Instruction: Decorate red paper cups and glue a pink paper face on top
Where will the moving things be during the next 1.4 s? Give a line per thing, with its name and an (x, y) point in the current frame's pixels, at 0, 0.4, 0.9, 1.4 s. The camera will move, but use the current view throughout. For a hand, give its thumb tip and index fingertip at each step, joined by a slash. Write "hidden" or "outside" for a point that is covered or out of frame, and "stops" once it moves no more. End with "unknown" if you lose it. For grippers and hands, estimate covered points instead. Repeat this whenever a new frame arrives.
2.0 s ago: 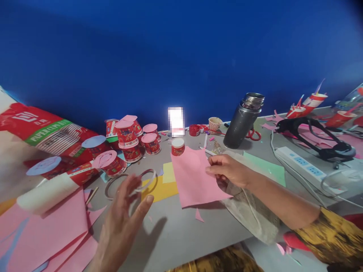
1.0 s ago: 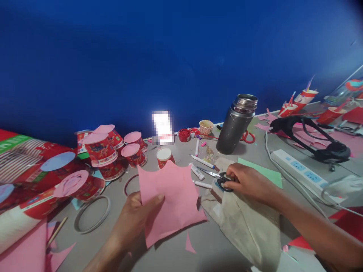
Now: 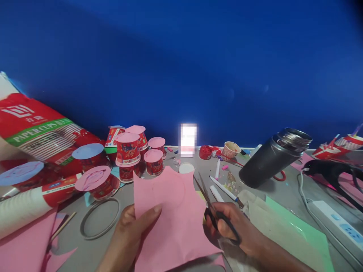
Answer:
pink paper sheet with traced circle: (170, 218) (174, 221) (171, 220) (170, 226)
black-handled scissors: (211, 211) (212, 218) (209, 219) (208, 224)
left hand: (165, 204)/(165, 205) (172, 208)/(165, 220) (167, 206)/(162, 220) (165, 208)/(157, 224)
right hand: (219, 224)/(210, 230) (221, 238)/(212, 238) (215, 236)/(212, 239) (211, 246)/(212, 244)

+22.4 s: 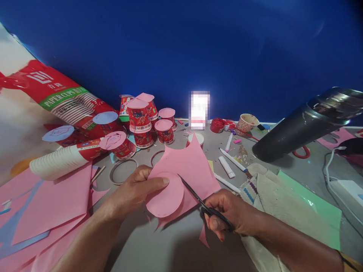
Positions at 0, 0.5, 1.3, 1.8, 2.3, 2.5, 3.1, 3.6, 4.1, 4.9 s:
left hand: (170, 180)/(151, 192) (175, 181)/(155, 194) (177, 180)/(162, 195) (178, 183)/(160, 196) (176, 183)/(159, 196) (176, 177)/(162, 195) (176, 175)/(155, 193) (177, 177)/(157, 195) (177, 176)/(159, 196) (176, 176)/(160, 196)
right hand: (208, 227)/(213, 228) (205, 225)/(213, 228) (206, 219)/(208, 225) (206, 224)/(207, 227) stops

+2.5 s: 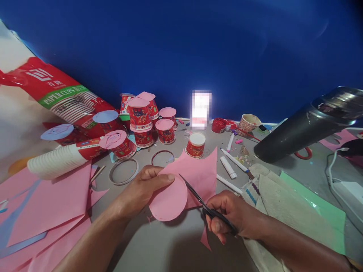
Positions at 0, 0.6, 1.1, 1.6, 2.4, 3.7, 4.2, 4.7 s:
pink paper sheet with traced circle: (183, 184) (182, 183) (183, 183) (184, 182) (184, 183) (182, 188) (182, 190) (180, 195)
left hand: (178, 177)/(163, 195) (177, 175)/(156, 193) (178, 177)/(158, 196) (178, 176)/(160, 197) (178, 176)/(161, 197) (178, 179)/(155, 197) (180, 180)/(153, 196) (177, 186)/(152, 200)
right hand: (209, 230)/(213, 232) (212, 229)/(211, 231) (211, 227)/(210, 230) (211, 228)/(209, 230) (210, 228)/(211, 230) (209, 234)/(214, 234) (208, 236)/(215, 235) (204, 243)/(216, 238)

